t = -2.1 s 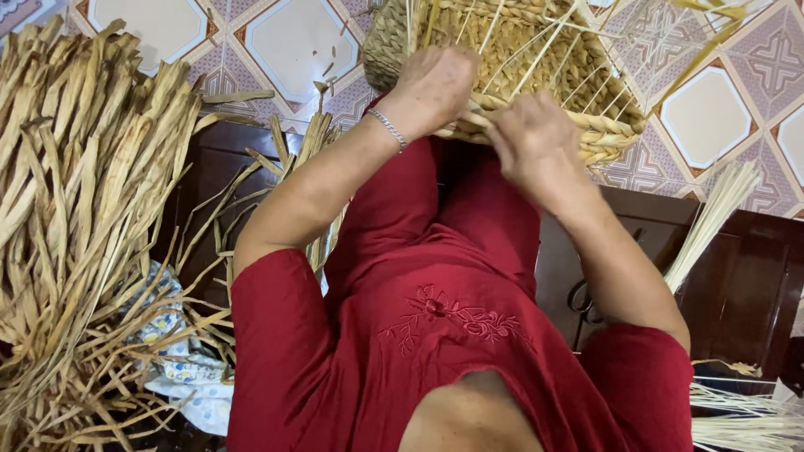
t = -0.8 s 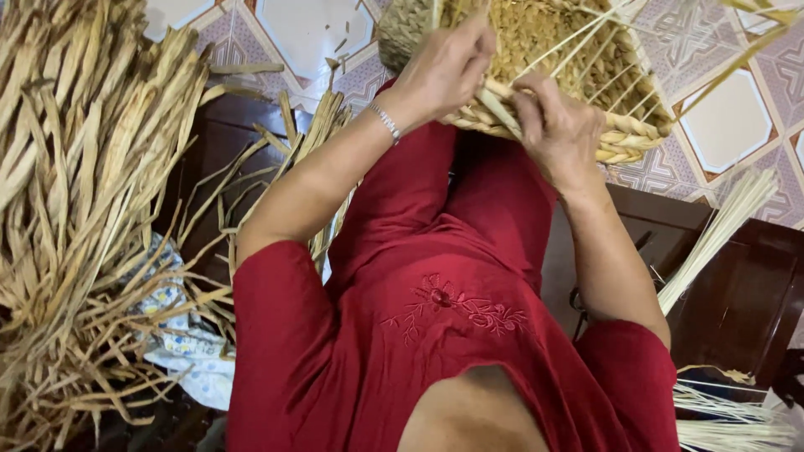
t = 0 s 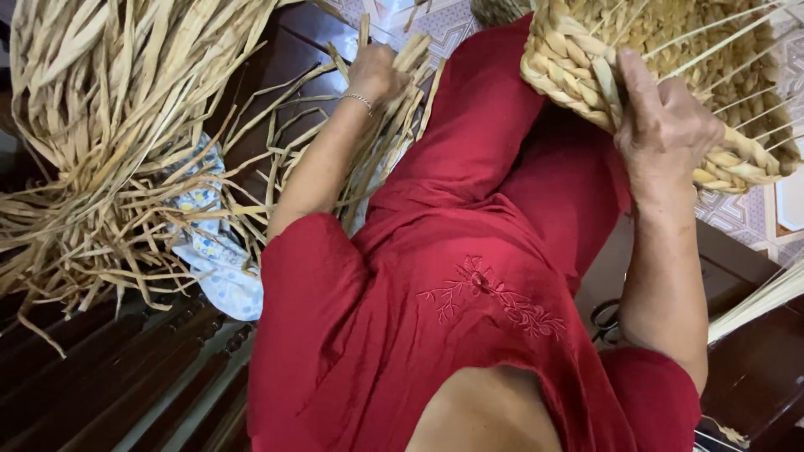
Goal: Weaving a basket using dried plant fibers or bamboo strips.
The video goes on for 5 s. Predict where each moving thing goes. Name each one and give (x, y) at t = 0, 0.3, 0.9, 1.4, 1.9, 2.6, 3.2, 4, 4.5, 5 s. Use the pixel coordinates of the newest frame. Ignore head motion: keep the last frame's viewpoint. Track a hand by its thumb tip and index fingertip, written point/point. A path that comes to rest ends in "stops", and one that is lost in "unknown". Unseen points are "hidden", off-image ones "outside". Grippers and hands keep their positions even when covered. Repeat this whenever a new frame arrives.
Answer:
woven fiber basket: (660, 78) (667, 70) (711, 75) (692, 62) (709, 68) (711, 59) (698, 56) stops
long flat dried fiber strand: (356, 126) (352, 122) (478, 133) (595, 160) (651, 164) (752, 171) (768, 165) (759, 182) (676, 214) (666, 207)
short thin dried fiber strand: (608, 90) (607, 84) (623, 115) (638, 145) (647, 138) (615, 173) (621, 102) hidden hidden hidden
left hand: (405, 74)/(390, 57) (388, 65)/(388, 66) (544, 101)/(556, 91) (614, 45)/(632, 9) (610, 48)/(610, 44) (598, 82)/(584, 81) (612, 29)/outside (627, 45)/(663, 11) (635, 81)/(627, 62) (625, 65)/(626, 64)
right hand: (642, 94)/(628, 63) (642, 87)/(630, 55) (636, 105)/(662, 90) outside/(793, 104) unknown

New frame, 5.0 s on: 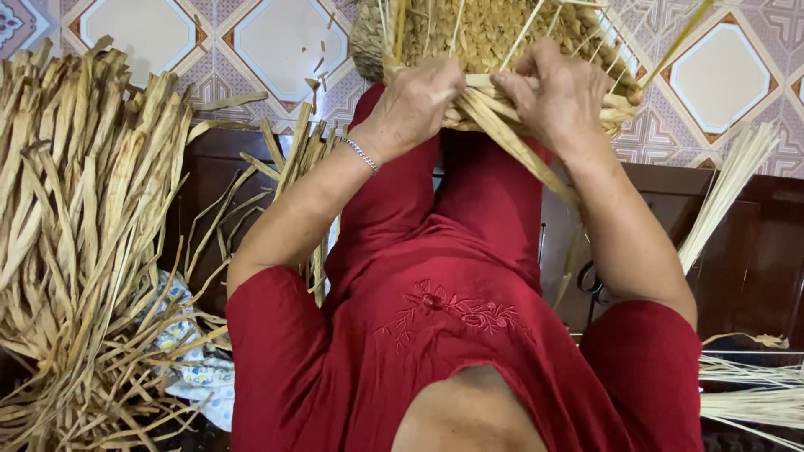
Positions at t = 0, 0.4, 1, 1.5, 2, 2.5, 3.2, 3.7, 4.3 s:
long flat dried fiber strand: (550, 180) (519, 137) (663, 77) (554, 78) hidden hidden (662, 201) (642, 220) (620, 231)
left hand: (455, 85)/(451, 85) (465, 61)/(475, 12) (480, 109)/(505, 68) (488, 85)/(483, 77) (493, 56)/(485, 48) (493, 76)/(512, 57) (491, 67)/(490, 53) (490, 79)/(502, 83) (516, 57)/(503, 49)
right hand: (497, 77)/(525, 73) (487, 131)/(516, 100) (554, 61)/(555, 49) (535, 86)/(557, 71) (533, 101)/(552, 87) (540, 105)/(546, 106) (564, 75)/(555, 42) (530, 68)/(532, 30) (549, 96)/(555, 98)

